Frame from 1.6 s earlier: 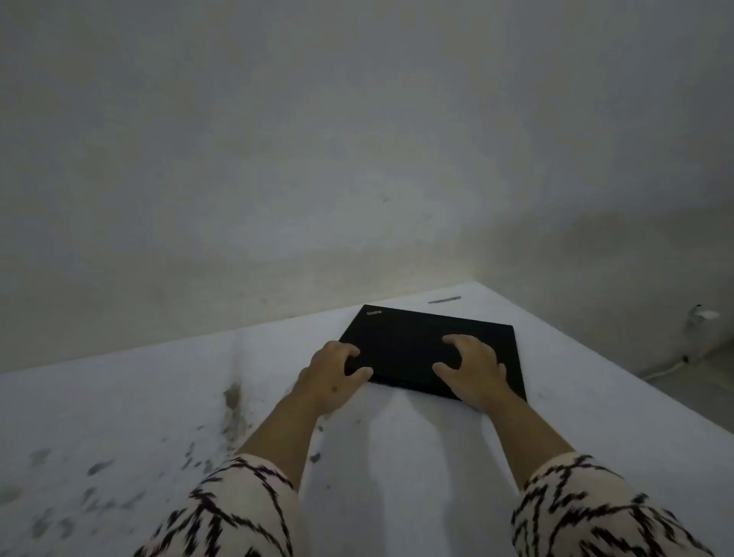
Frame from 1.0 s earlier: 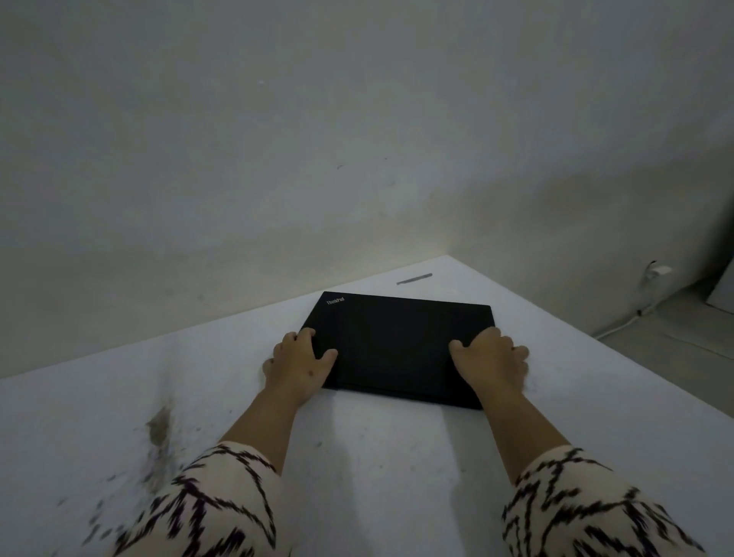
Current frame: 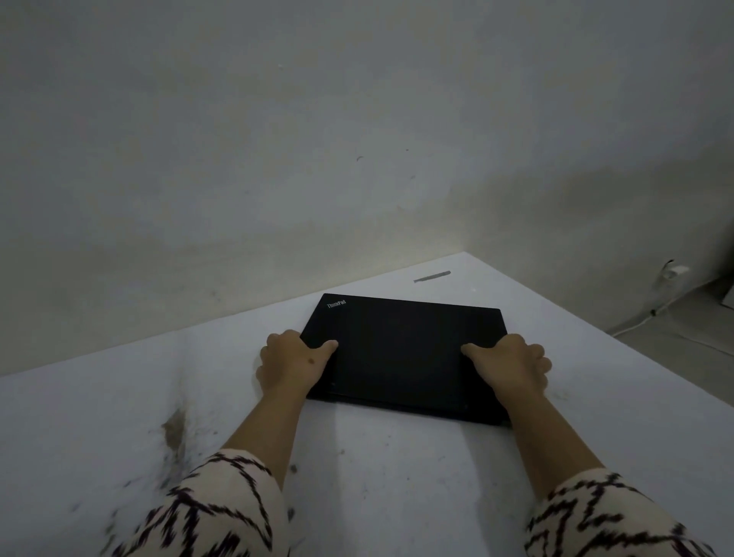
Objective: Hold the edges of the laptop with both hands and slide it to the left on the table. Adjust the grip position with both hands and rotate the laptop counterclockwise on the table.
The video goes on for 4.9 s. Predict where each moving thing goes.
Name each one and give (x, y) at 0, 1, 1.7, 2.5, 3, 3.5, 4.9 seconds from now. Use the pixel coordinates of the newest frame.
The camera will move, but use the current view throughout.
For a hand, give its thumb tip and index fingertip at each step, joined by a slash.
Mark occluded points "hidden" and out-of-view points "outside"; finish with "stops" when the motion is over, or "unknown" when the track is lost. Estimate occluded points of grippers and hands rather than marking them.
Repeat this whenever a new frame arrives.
black ThinkPad laptop: (405, 354) (247, 468) (206, 507) (206, 508) (208, 502) (203, 510) (200, 520)
left hand: (335, 336)/(305, 349) (136, 463)/(101, 490) (89, 508)/(48, 545) (72, 531)/outside (76, 545)/outside (104, 503)/(67, 475) (45, 526)/(25, 527)
right hand: (467, 342)/(496, 350) (332, 424)/(377, 414) (303, 452)/(355, 438) (303, 456)/(358, 432) (298, 425)/(348, 412) (318, 458)/(370, 424) (330, 418)/(354, 415)

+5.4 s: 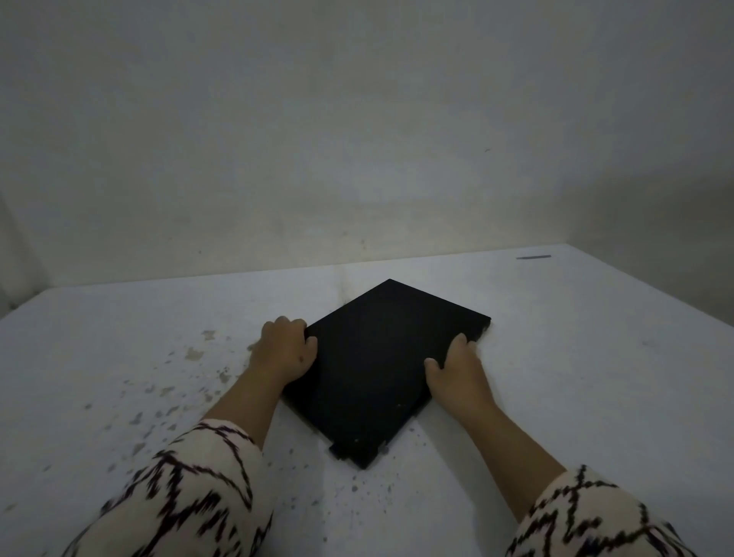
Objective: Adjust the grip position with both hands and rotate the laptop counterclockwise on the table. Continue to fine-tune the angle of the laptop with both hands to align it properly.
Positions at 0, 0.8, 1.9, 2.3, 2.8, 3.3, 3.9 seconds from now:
black ThinkPad laptop: (378, 357) (371, 349) (369, 343) (365, 347) (361, 344) (365, 342) (383, 343)
left hand: (312, 332)/(300, 331) (303, 329)/(287, 340) (300, 324)/(291, 344) (296, 331)/(292, 362) (296, 325)/(285, 349) (299, 329)/(296, 309) (325, 340)/(324, 321)
right hand: (430, 355)/(458, 335) (420, 325)/(420, 309) (416, 313)/(427, 317) (411, 310)/(419, 314) (361, 325)/(393, 292) (304, 400)/(345, 337) (341, 411)/(359, 344)

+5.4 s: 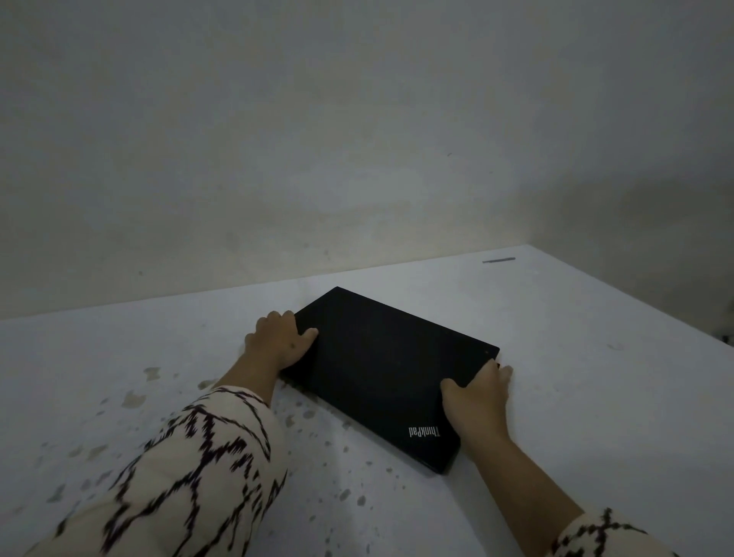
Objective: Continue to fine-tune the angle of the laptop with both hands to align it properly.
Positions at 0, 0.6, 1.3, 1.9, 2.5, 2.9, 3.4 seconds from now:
black ThinkPad laptop: (388, 368) (385, 370) (352, 375) (297, 384) (287, 386) (282, 388) (291, 392)
left hand: (314, 326)/(289, 324) (315, 314)/(291, 317) (264, 335)/(251, 358) (180, 380)/(162, 398) (166, 398)/(149, 422) (164, 406)/(152, 434) (162, 416)/(154, 439)
right hand: (447, 383)/(471, 365) (451, 384)/(472, 367) (434, 370)/(427, 357) (382, 353)/(382, 343) (368, 348)/(369, 335) (365, 354)/(376, 359) (381, 366)/(383, 363)

